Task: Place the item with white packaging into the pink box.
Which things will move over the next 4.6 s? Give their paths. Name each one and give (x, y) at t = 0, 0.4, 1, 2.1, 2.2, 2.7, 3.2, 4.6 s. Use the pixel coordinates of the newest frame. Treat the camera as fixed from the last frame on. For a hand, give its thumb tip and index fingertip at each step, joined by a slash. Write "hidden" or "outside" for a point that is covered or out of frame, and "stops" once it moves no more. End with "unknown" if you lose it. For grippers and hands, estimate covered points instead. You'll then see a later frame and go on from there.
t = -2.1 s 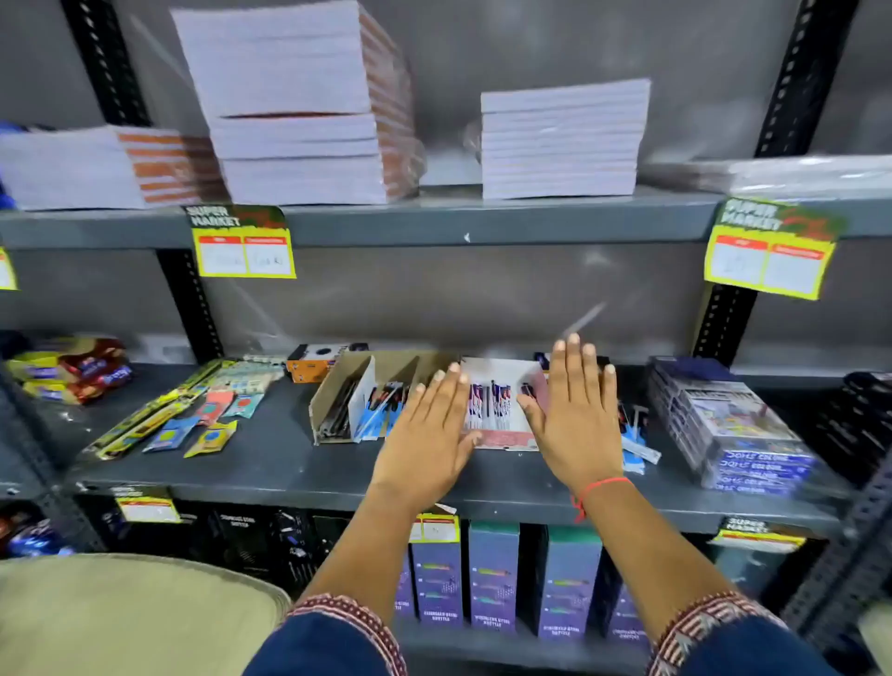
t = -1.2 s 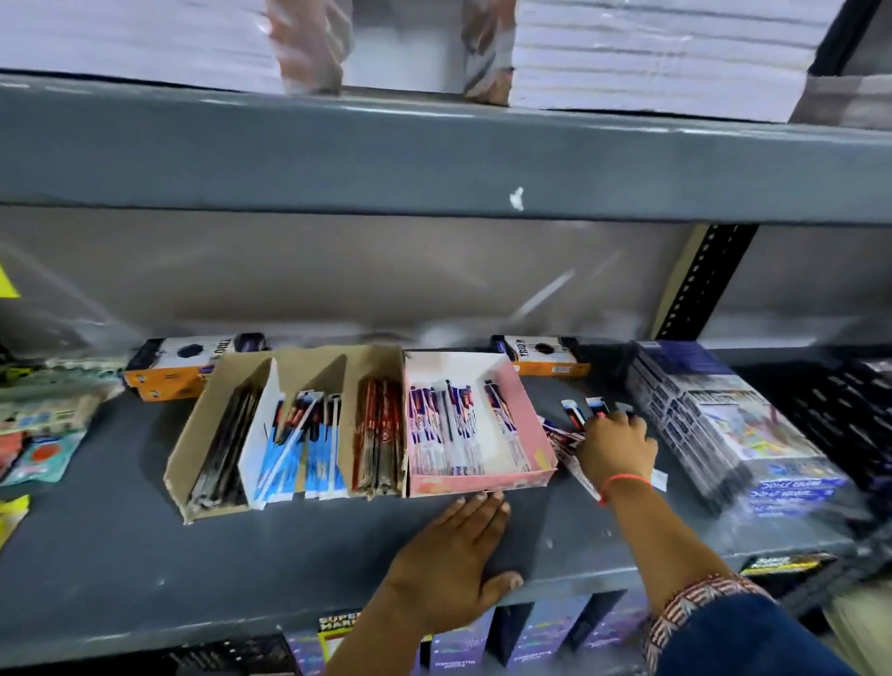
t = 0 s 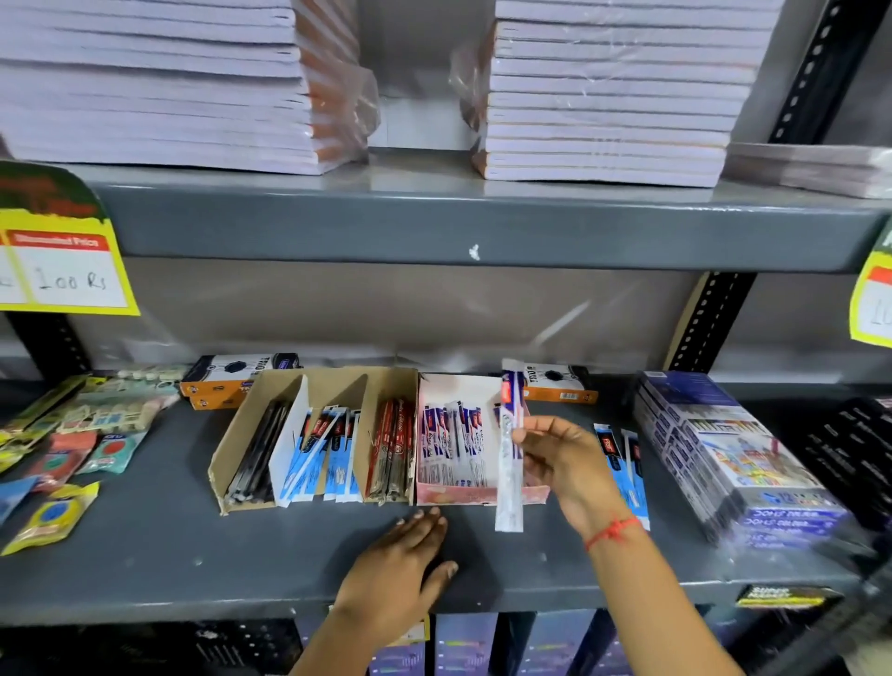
white pen packet: (510, 446) (494, 435) (507, 445) (507, 445) (507, 445) (507, 445) (507, 445) hidden
white pen packet: hidden hidden hidden (557, 475) (559, 476) (576, 476) (569, 438) (503, 436)
left hand: (455, 554)/(447, 500) (460, 601)/(454, 554) (447, 587)/(444, 546) (453, 545)/(450, 497) (452, 548)/(450, 501) (449, 562)/(446, 521) (451, 584)/(445, 544) (453, 590)/(450, 544)
right hand: (508, 441)/(512, 431) (507, 421)/(504, 423) (537, 412)/(534, 416) (571, 480)/(572, 474) (570, 477)/(574, 466) (583, 483)/(588, 470) (558, 461)/(577, 454) (505, 450)/(503, 448)

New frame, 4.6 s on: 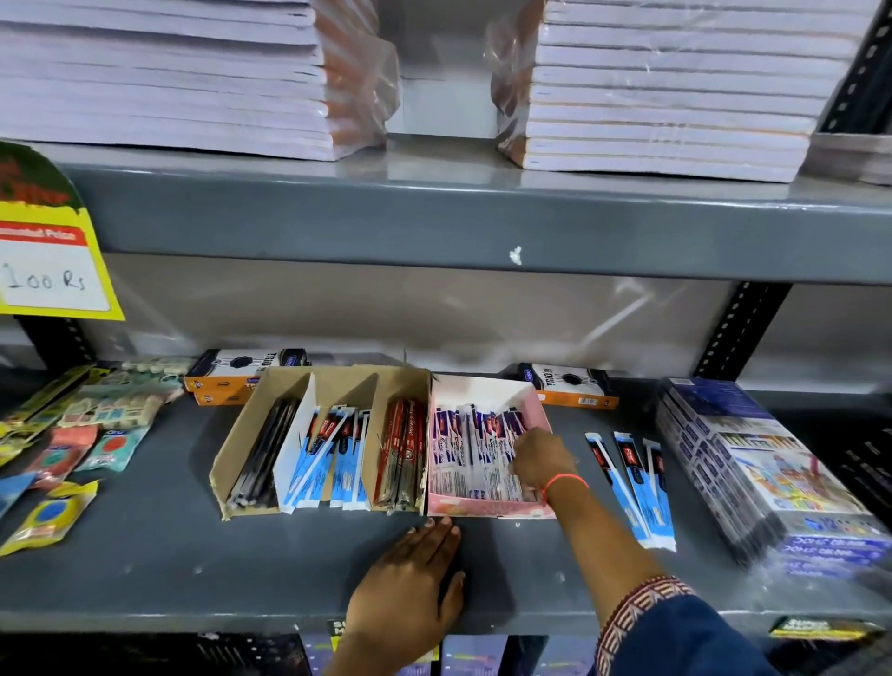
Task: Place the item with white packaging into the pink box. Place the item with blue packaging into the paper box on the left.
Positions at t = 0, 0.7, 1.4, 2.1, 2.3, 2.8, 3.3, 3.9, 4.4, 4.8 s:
blue pen packet: (616, 485) (612, 487) (606, 448) (511, 427) (472, 441) (294, 460) (303, 457) stops
left hand: (465, 609)/(462, 558) (454, 588)/(451, 547) (456, 594)/(454, 551) (457, 606)/(454, 555) (458, 561)/(456, 509) (303, 598)/(296, 562) (304, 579)/(304, 561) (302, 581)/(304, 564) (309, 602)/(305, 563) (310, 614)/(305, 562)
right hand: (522, 459)/(518, 456) (623, 494)/(621, 493) (604, 460)/(594, 455) (505, 461)/(507, 445) (475, 464)/(470, 439) (328, 465)/(312, 449) (335, 459)/(334, 458) (331, 464)/(343, 455) (323, 485)/(323, 450) (313, 480)/(304, 428)

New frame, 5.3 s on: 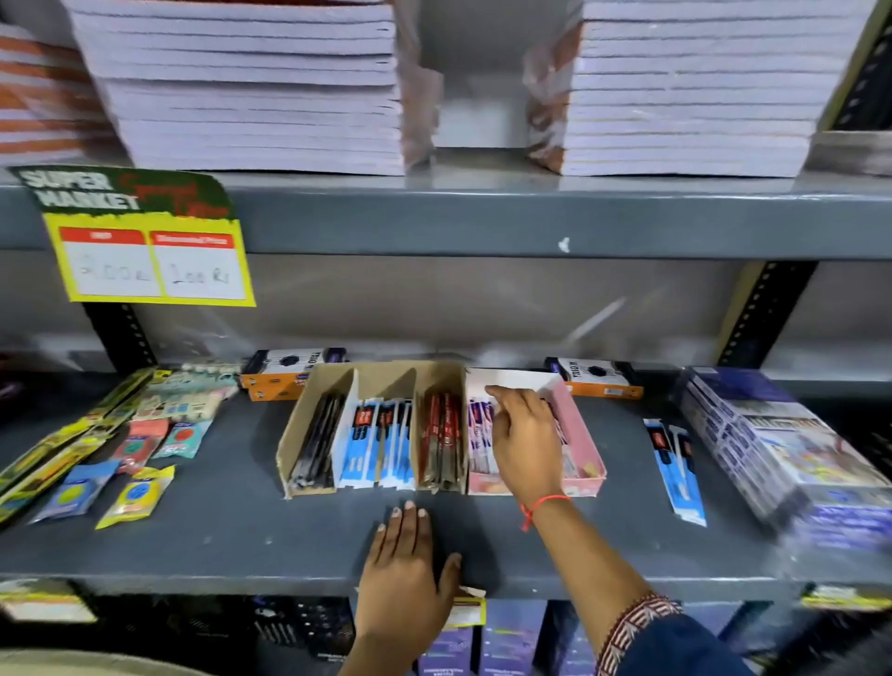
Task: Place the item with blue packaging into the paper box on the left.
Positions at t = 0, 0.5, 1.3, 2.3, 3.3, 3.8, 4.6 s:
blue pen packet: (669, 470) (659, 439) (571, 434) (370, 457) (356, 443) stops
blue pen packet: (689, 474) (689, 474) (689, 474) (689, 474) (689, 474) (689, 474) (654, 467)
left hand: (456, 588)/(421, 547) (565, 571)/(537, 495) (568, 574)/(536, 495) (363, 551)/(365, 523) (384, 562)/(367, 524) (524, 616)/(499, 552) (542, 556)/(531, 496)
right hand: (508, 416)/(490, 390) (673, 467)/(683, 450) (570, 473)/(582, 463) (391, 474)/(368, 470) (383, 431)/(374, 430) (549, 421)/(545, 400) (657, 483)/(661, 487)

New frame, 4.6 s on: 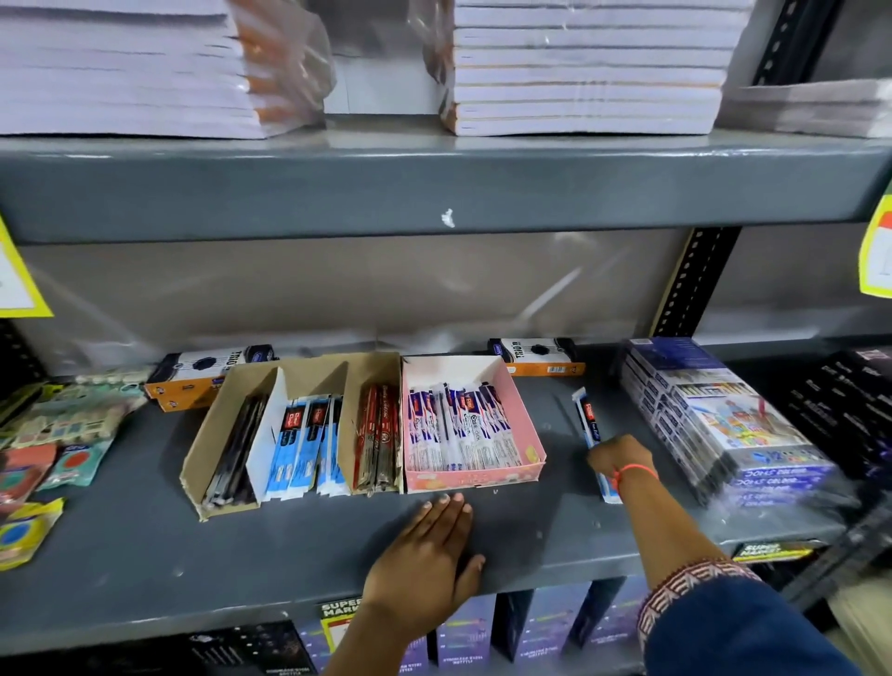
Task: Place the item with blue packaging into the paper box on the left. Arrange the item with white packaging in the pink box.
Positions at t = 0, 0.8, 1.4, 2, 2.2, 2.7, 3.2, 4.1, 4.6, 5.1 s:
white pen packet: (500, 424) (500, 424) (500, 424) (500, 424) (500, 424) (500, 424) (500, 424) (500, 424) (483, 401) (489, 402)
blue pen packet: (595, 445) (446, 421) (308, 441) (310, 428) (312, 427) (313, 445) stops
left hand: (484, 551)/(472, 488) (484, 572)/(464, 512) (339, 567)/(332, 541) (343, 574)/(337, 538) (341, 577)/(336, 539) (349, 571)/(344, 536) (442, 574)/(440, 534) (445, 602)/(442, 541) (445, 593)/(442, 540) (422, 466)/(421, 488)
right hand: (599, 460)/(603, 463) (442, 472)/(448, 461) (328, 452)/(309, 448) (303, 443)/(308, 439) (310, 443)/(310, 442) (414, 407)/(409, 399) (455, 445)/(453, 431) (469, 433)/(465, 422) (457, 430)/(472, 413) (458, 439)/(477, 396)

